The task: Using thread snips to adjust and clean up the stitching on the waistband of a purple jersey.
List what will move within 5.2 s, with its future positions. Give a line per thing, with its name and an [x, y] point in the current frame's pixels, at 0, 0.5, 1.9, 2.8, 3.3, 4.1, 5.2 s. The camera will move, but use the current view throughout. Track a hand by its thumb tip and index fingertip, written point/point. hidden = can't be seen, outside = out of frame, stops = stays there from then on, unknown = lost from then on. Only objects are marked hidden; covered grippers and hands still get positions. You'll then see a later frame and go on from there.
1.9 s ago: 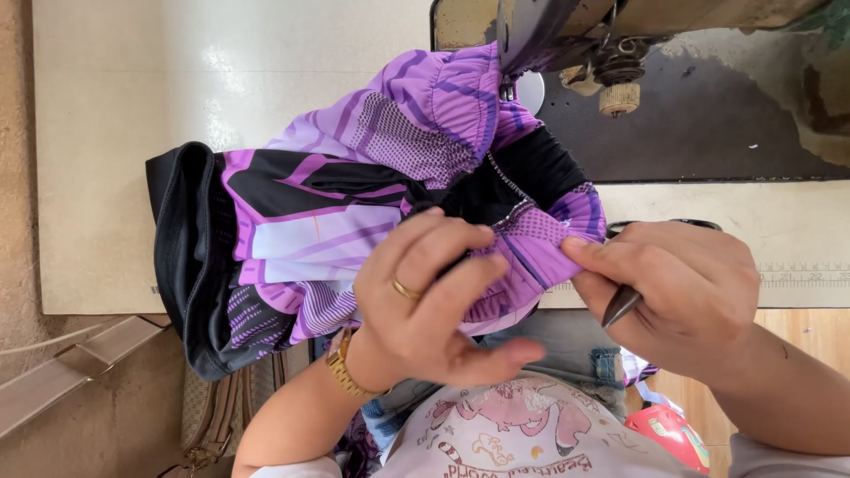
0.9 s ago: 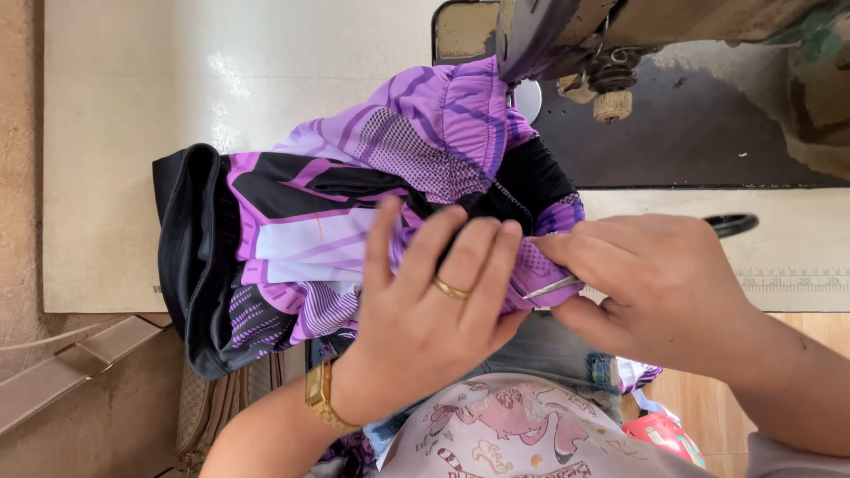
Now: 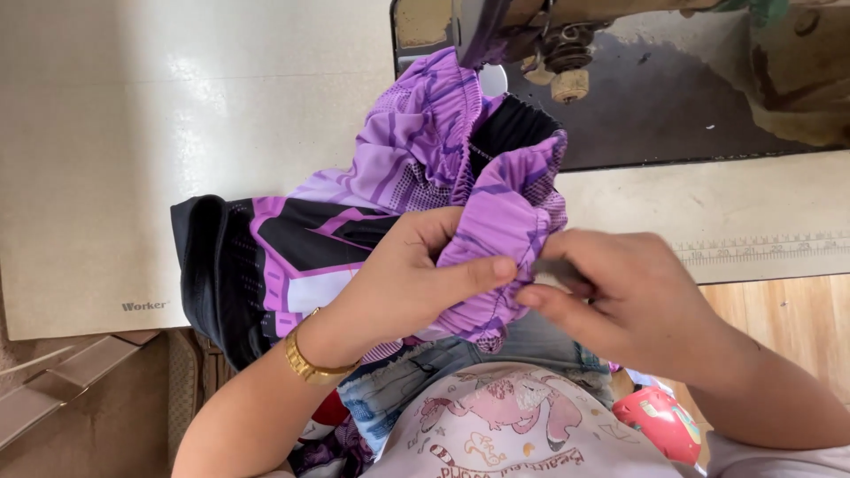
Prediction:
purple and black jersey shorts: [392, 206] [391, 230] [372, 242] [357, 242] [362, 223] [364, 237] [364, 234]
black-handled metal scissors: [564, 272] [549, 228] [645, 263] [565, 257] [582, 277] [602, 329] [610, 326]
left hand: [514, 268]/[517, 250] [409, 192]/[404, 218] [385, 201]/[345, 245] [495, 326]/[470, 312] [437, 258]/[444, 278] [477, 306]/[487, 284] [479, 304]/[488, 298]
right hand: [528, 294]/[541, 275] [479, 241]/[498, 234] [569, 236]/[619, 274] [501, 266]/[514, 279] [598, 292]/[553, 229] [561, 324]/[513, 295] [561, 321]/[514, 290]

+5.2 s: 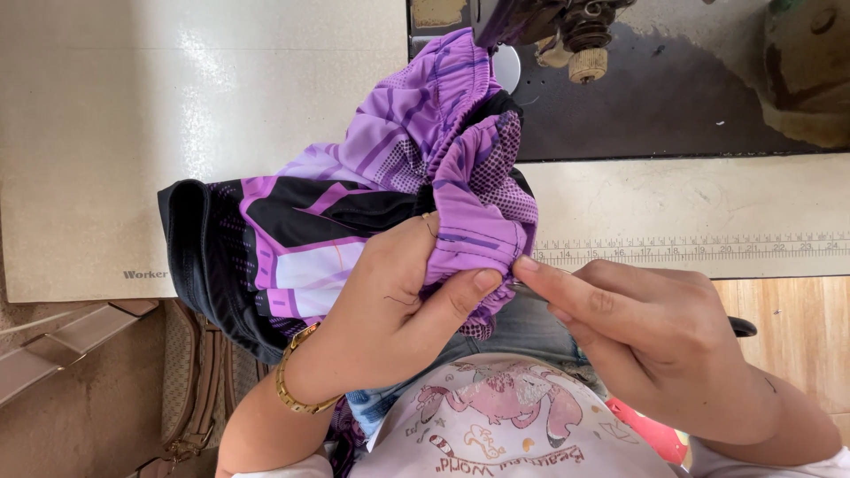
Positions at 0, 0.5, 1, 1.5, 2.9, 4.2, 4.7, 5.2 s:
black-handled metal scissors: [618, 305] [623, 331] [623, 305] [625, 306] [610, 309] [604, 301] [595, 309] [575, 350]
left hand: [490, 273]/[498, 271] [497, 256]/[494, 261] [499, 288]/[497, 234] [502, 290]/[498, 241] [505, 269]/[493, 273] [499, 267]/[490, 274] [502, 269]/[507, 262] [478, 203]/[485, 186]
right hand: [568, 300]/[524, 266] [571, 331]/[523, 300] [570, 301]/[526, 265] [581, 295]/[527, 270] [570, 305]/[535, 265] [556, 295]/[527, 282] [556, 311]/[532, 285] [501, 433]/[457, 403]

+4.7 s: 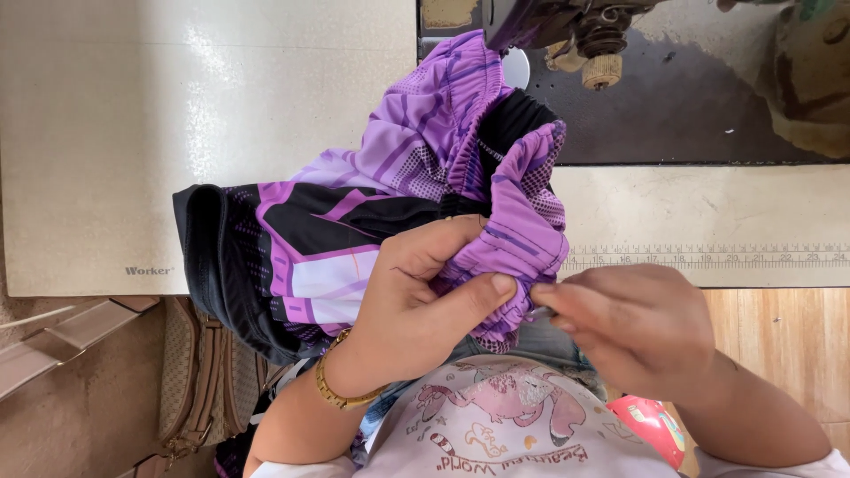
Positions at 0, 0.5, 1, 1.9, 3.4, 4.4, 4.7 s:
black-handled metal scissors: [604, 316] [585, 358] [614, 298] [607, 221] [629, 314] [549, 316] [562, 332]
left hand: [512, 274]/[517, 266] [487, 205]/[494, 189] [496, 250]/[500, 245] [512, 308]/[470, 312] [504, 299]/[504, 288] [506, 296]/[517, 285] [508, 300]/[521, 286]
right hand: [564, 317]/[540, 290] [508, 441]/[463, 409] [571, 286]/[538, 247] [534, 236]/[549, 240] [586, 303]/[535, 276] [562, 319]/[544, 289] [577, 324]/[540, 294]

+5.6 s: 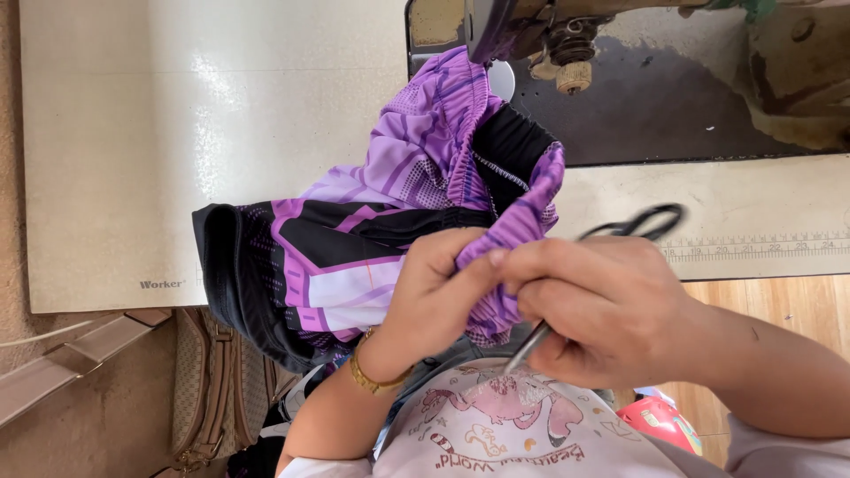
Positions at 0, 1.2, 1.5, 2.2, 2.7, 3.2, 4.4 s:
purple and black jersey shorts: [398, 215] [389, 196] [390, 193] [402, 200] [395, 195] [387, 203] [392, 204]
black-handled metal scissors: [584, 281] [608, 280] [596, 262] [672, 243] [597, 288] [596, 291] [611, 309]
left hand: [504, 253]/[489, 288] [476, 274]/[473, 250] [507, 278]/[489, 260] [421, 219]/[421, 226] [476, 271]/[466, 270] [487, 275]/[492, 266] [481, 257]/[486, 276]
right hand: [561, 307]/[532, 308] [526, 263]/[496, 228] [542, 242]/[532, 250] [620, 251]/[633, 271] [564, 292]/[519, 252] [554, 285]/[518, 246] [563, 307]/[528, 269]

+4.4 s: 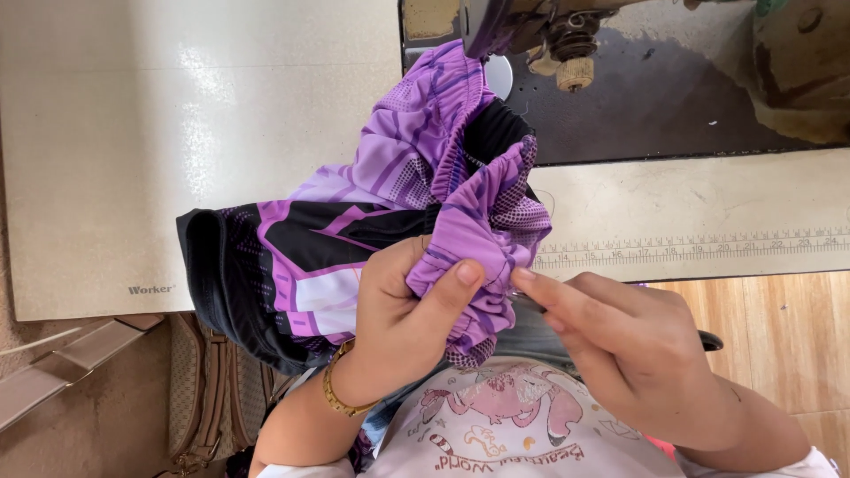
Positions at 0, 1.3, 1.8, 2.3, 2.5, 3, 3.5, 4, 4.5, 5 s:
purple and black jersey shorts: [382, 210] [378, 213] [380, 213] [382, 210] [379, 210] [379, 211] [380, 210] [355, 217] [362, 200] [356, 202]
black-handled metal scissors: [611, 316] [612, 312] [545, 299] [594, 303] [597, 303] [594, 297] [605, 324] [620, 240] [502, 283] [498, 288]
left hand: [475, 265]/[481, 282] [494, 291]/[502, 270] [488, 281]/[492, 296] [485, 283]/[502, 275] [486, 294]/[496, 275] [487, 284]/[496, 295] [466, 260]/[474, 280] [348, 216]/[285, 210] [388, 275]/[394, 287] [395, 284]/[400, 292]
right hand: [561, 313]/[525, 275] [560, 301]/[522, 268] [555, 304]/[546, 269] [559, 301]/[527, 263] [554, 299]/[520, 265] [545, 299]/[541, 250] [560, 322]/[555, 326] [649, 249]/[592, 163] [484, 283]/[448, 238] [480, 290]/[452, 244]

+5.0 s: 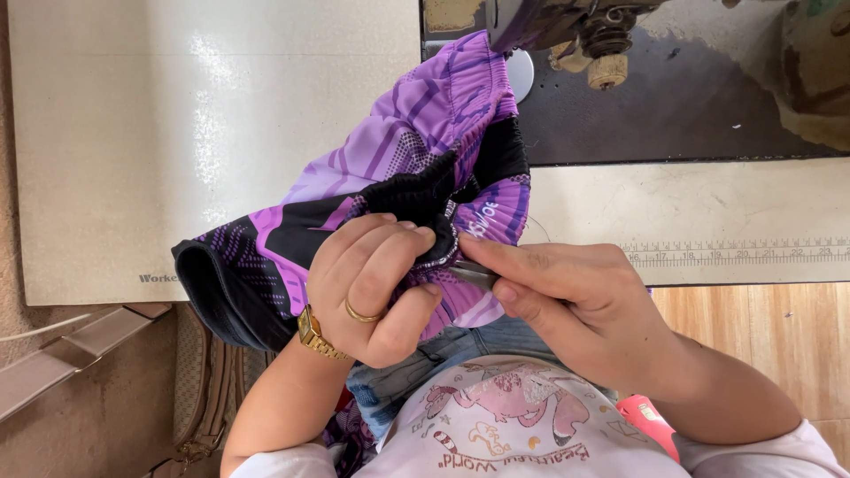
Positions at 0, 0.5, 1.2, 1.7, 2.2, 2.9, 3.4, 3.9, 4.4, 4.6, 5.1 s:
black-handled metal scissors: [521, 288] [517, 283] [519, 281] [556, 274] [605, 267] [698, 232] [564, 249] [598, 236] [581, 278] [573, 270] [578, 263]
left hand: [416, 281]/[420, 290] [416, 280]/[419, 285] [419, 279]/[425, 282] [425, 264]/[436, 261] [446, 268]/[473, 250] [459, 278]/[435, 195] [474, 256]/[466, 224] [437, 217]/[439, 221] [441, 259]/[450, 233] [427, 241]/[439, 238] [449, 246]/[469, 234]
right hand: [502, 289]/[474, 243] [501, 286]/[474, 240] [503, 285]/[474, 238] [540, 278]/[502, 236] [521, 251]/[528, 241] [583, 218]/[695, 261] [540, 235]/[522, 247] [570, 221]/[561, 250] [495, 277]/[466, 207] [479, 266]/[474, 248] [494, 287]/[509, 275]

